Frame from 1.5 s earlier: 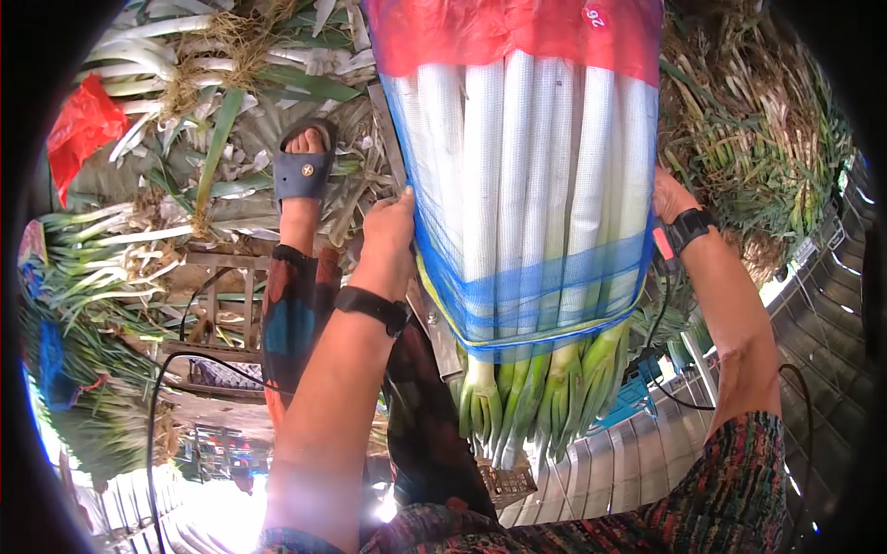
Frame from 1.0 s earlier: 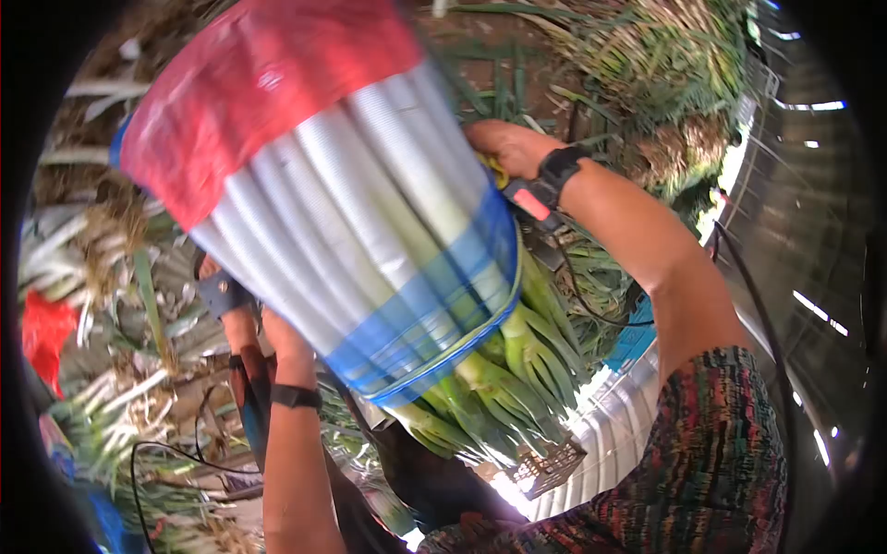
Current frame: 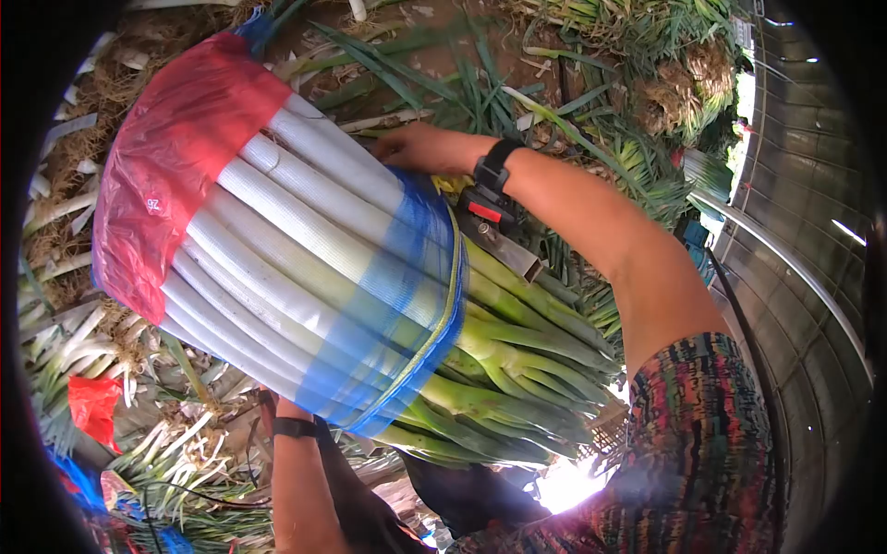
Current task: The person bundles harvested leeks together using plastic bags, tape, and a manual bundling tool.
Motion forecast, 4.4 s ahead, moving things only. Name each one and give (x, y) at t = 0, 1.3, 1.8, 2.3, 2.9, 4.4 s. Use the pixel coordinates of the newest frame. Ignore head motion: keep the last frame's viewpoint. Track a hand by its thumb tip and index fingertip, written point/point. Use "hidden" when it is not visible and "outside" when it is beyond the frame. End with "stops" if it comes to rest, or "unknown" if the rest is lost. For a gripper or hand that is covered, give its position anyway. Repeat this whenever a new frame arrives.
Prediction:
leek bundle in blue and red mesh bag: (333, 270) (336, 306) (342, 307) (341, 332) (334, 325) (417, 341)
left hand: (311, 348)/(313, 341) (309, 423)/(314, 411) (364, 409)/(369, 406) (337, 426)/(343, 440) (364, 384)/(352, 412) (434, 457)/(430, 448)
right hand: (383, 169)/(374, 162) (448, 194)/(434, 177) (436, 303)/(445, 272) (440, 305)/(458, 272) (410, 334)/(433, 299) (563, 248)/(562, 241)

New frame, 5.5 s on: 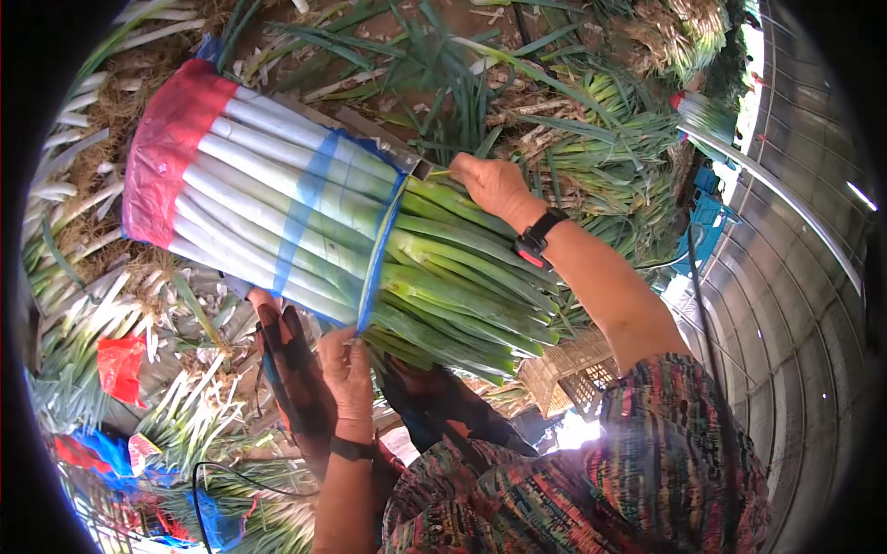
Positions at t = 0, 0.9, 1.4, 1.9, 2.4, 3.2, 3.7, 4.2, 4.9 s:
leek bundle in blue and red mesh bag: (326, 233) (321, 231) (319, 223) (325, 237) (330, 234) (329, 240) (320, 233) (308, 220) (310, 219)
left hand: (362, 343)/(358, 334) (320, 328)/(328, 320) (333, 292)/(339, 285) (332, 284)/(337, 280) (328, 273)/(333, 270) (323, 265)/(329, 262) (309, 271)/(315, 267) (299, 278)/(308, 273) (285, 275)/(295, 270)
right hand: (457, 176)/(459, 171) (431, 154)/(431, 149) (419, 158)/(413, 157) (430, 150)/(427, 152) (424, 159)/(420, 161) (417, 166)/(416, 176) (424, 175)/(417, 178) (422, 178)/(416, 175) (417, 169)/(416, 175)

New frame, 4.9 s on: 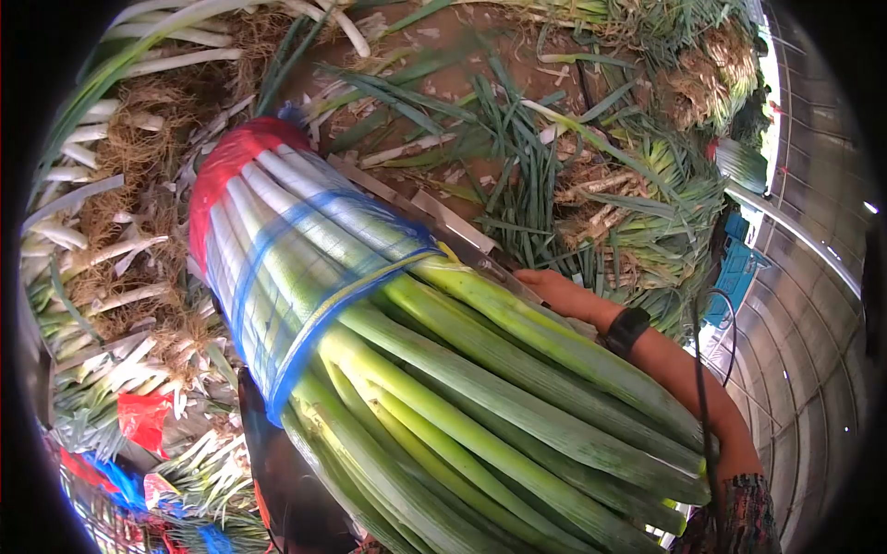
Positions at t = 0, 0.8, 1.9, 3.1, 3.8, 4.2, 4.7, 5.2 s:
leek bundle in blue and red mesh bag: (381, 325) (345, 326) (64, 381) hidden (59, 324) hidden hidden outside
left hand: (348, 380)/(357, 371) (311, 407)/(326, 396) unknown
right hand: (513, 284)/(507, 285) (555, 310)/(540, 295) (634, 185)/(604, 103) (510, 180)/(517, 104) (656, 219)/(639, 153) (728, 392)/(736, 273) (557, 418)/(549, 364) (618, 401)/(585, 389)

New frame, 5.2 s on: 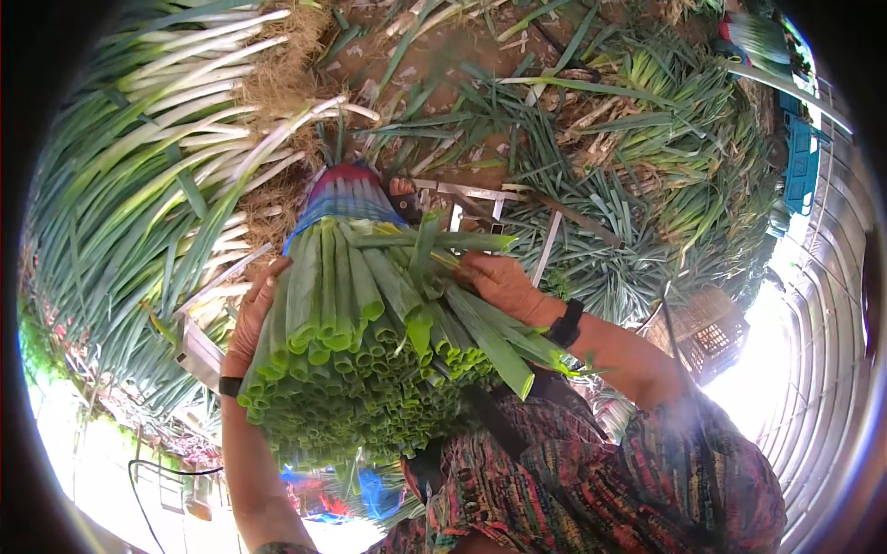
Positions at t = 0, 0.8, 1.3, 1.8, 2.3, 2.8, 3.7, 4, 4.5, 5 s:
leek bundle in blue and red mesh bag: (374, 312) (349, 325) (322, 314) (328, 311) (300, 315) (298, 305) (308, 304) (325, 301) (332, 303) (323, 307)
left hand: (271, 275)/(291, 262) (285, 297)/(298, 281) (270, 307)/(271, 302) (292, 279)/(291, 272) (265, 295)/(275, 305) (262, 307)/(267, 321) (289, 271)/(281, 281) (294, 278)/(285, 285) (283, 273)/(280, 273) (270, 282)/(271, 281)
right hand: (464, 274)/(463, 272) (389, 201)/(408, 228) (375, 255)/(409, 263) (344, 246)/(374, 259) (337, 236)/(376, 255) (341, 199)/(371, 219) (385, 268)/(422, 286) (382, 201)/(401, 227) (333, 225)/(341, 213) (338, 242)/(341, 230)

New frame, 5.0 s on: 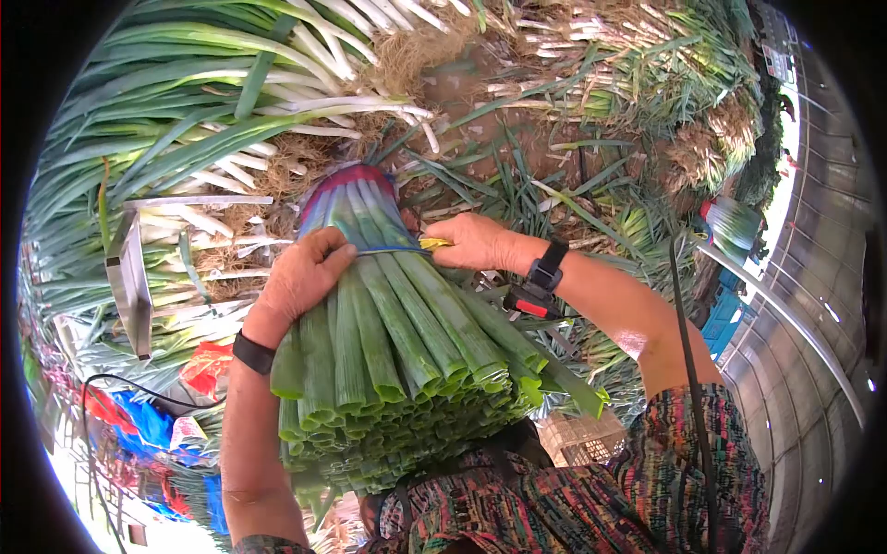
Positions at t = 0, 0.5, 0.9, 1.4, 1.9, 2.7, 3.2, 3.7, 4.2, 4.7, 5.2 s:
leek bundle in blue and red mesh bag: (388, 312) (360, 319) (351, 319) (347, 320) (359, 322) (350, 323) (355, 318) (353, 334) (366, 336) (362, 329) (382, 330)
left hand: (347, 252)/(339, 251) (269, 295)/(274, 290) (281, 301)/(279, 299) (271, 336)/(273, 355) (295, 344)/(287, 366) (277, 340)/(276, 356) (288, 317)/(277, 332) (272, 355)/(276, 362) (299, 359)/(298, 348) (301, 357)/(307, 350) (331, 396)/(334, 382)
right hand: (437, 257)/(437, 246) (436, 250)/(439, 247) (426, 248)/(434, 243) (424, 242)/(435, 239) (451, 264)/(461, 260) (453, 266)/(457, 265) (446, 266)/(446, 261) (467, 291)/(472, 283) (476, 267)/(488, 265) (461, 260)/(469, 256) (469, 239)/(476, 244)

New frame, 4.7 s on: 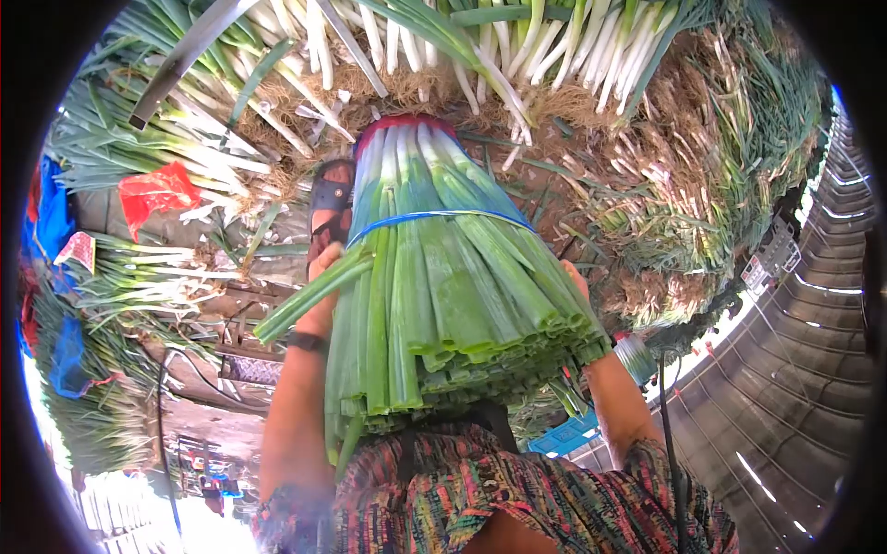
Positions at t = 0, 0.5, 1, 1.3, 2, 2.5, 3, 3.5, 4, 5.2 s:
leek bundle in blue and red mesh bag: (437, 270) (440, 281) (446, 281) (457, 292) (513, 313) (514, 319) (562, 326) (476, 284) (475, 277) (478, 296)
left hand: (347, 255)/(355, 252) (335, 312)/(338, 299) (358, 317)/(363, 311) (376, 335)/(380, 328) (479, 396)/(460, 400) (544, 246)/(537, 240) (555, 259)/(547, 252) (536, 256)/(529, 246) (529, 244)/(525, 234) (543, 262)/(526, 262)
right hand: (548, 272)/(551, 273) (551, 261)/(550, 267) (545, 267)/(543, 268) (547, 254)/(545, 252) (561, 263)/(545, 259) (590, 269)/(576, 266) (607, 313)/(605, 303) (464, 266)/(462, 257) (465, 270)/(462, 263) (444, 299)/(438, 297)

